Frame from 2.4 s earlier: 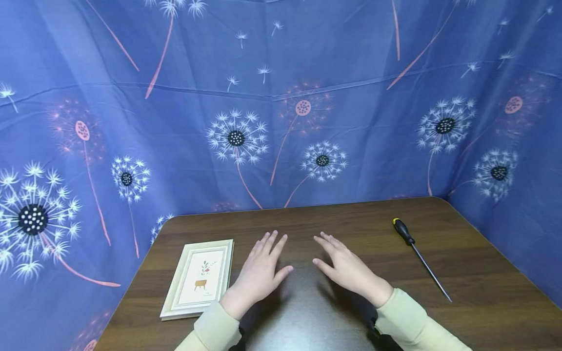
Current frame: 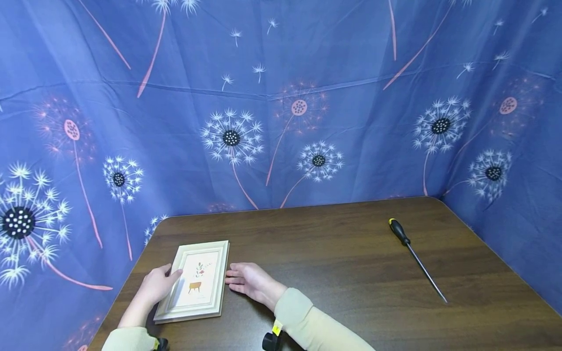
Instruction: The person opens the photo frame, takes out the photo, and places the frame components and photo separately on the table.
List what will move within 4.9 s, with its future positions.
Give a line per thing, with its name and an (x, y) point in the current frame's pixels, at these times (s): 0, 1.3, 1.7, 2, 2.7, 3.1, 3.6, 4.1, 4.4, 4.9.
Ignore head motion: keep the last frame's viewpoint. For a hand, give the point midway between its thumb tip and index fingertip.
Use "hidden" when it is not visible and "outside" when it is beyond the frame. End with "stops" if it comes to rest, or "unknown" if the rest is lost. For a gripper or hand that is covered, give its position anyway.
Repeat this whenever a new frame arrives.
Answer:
white photo frame: (195, 280) (196, 279) (196, 278) (197, 277) (202, 273) (206, 270) (213, 271) (225, 268) (232, 266) (239, 262)
left hand: (176, 269) (176, 271) (174, 270) (175, 270) (178, 267) (181, 265) (188, 266) (200, 263) (207, 262) (214, 259)
right hand: (235, 270) (225, 278) (226, 278) (227, 278) (233, 275) (236, 274) (244, 272) (258, 269) (264, 266) (270, 260)

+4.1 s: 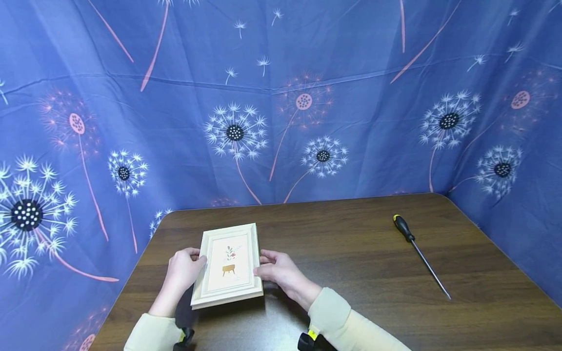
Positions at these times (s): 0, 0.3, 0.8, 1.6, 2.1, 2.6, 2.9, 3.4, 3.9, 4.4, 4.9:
white photo frame: (228, 263) (235, 261) (243, 257) (253, 253) (260, 252) (267, 251) (270, 251) (274, 252) (279, 252) (284, 252) (287, 252)
left hand: (204, 257) (211, 256) (218, 254) (231, 251) (240, 253) (249, 255) (254, 256) (260, 258) (269, 260) (276, 261) (282, 262)
right hand: (261, 264) (267, 261) (273, 255) (282, 252) (284, 252) (289, 248) (289, 247) (291, 249) (292, 252) (295, 254) (297, 252)

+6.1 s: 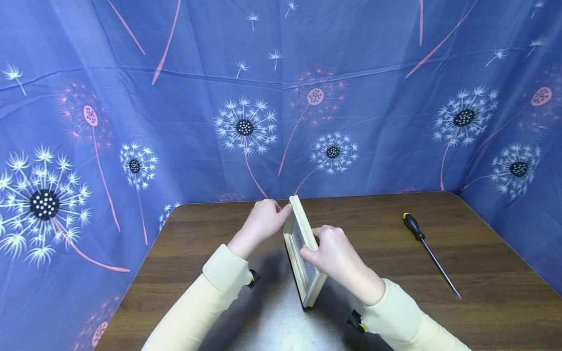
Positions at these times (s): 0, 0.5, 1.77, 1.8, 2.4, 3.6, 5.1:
white photo frame: (300, 248) (302, 249) (306, 267) (306, 267) (305, 265) (310, 253) (315, 251)
left hand: (291, 215) (308, 210) (313, 208) (313, 208) (313, 207) (315, 202) (317, 203)

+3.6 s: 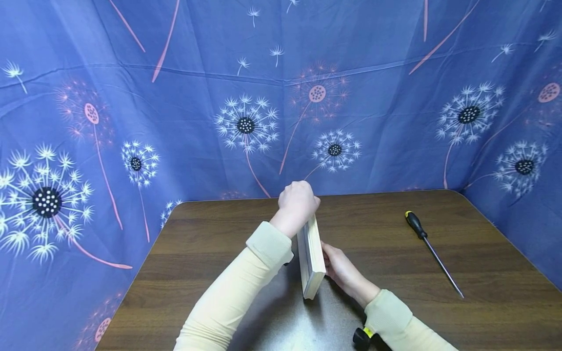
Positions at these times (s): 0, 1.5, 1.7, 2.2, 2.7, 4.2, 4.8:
left hand: (316, 200) (319, 201) (316, 201) (308, 200) (298, 202) (294, 220) (295, 227)
right hand: (320, 248) (319, 258) (321, 258) (327, 256) (331, 254) (347, 252) (350, 253)

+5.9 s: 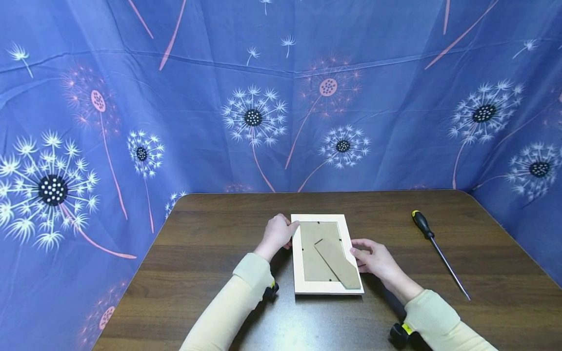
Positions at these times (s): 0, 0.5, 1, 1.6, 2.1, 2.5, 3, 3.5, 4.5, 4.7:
left hand: (300, 227) (301, 230) (303, 234) (304, 235) (305, 235) (305, 236) (305, 238) (301, 241) (303, 275) (303, 278)
right hand: (357, 249) (357, 248) (356, 250) (357, 251) (357, 253) (357, 254) (356, 255) (358, 246) (352, 219) (349, 217)

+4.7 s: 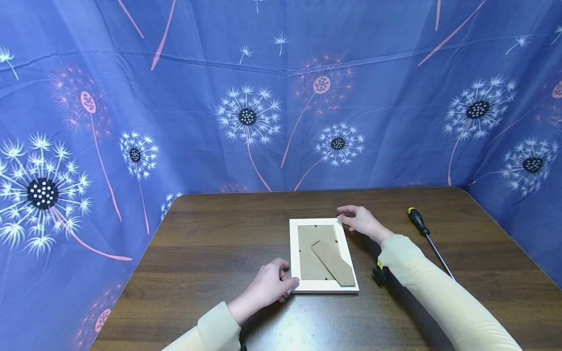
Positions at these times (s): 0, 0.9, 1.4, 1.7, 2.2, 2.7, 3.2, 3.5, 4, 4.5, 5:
left hand: (299, 277) (301, 280) (300, 280) (299, 278) (297, 277) (296, 276) (293, 274) (292, 275) (289, 271) (288, 268) (287, 266)
right hand: (344, 215) (339, 220) (339, 220) (340, 221) (343, 222) (346, 225) (349, 226) (351, 228) (354, 229) (357, 231) (359, 233)

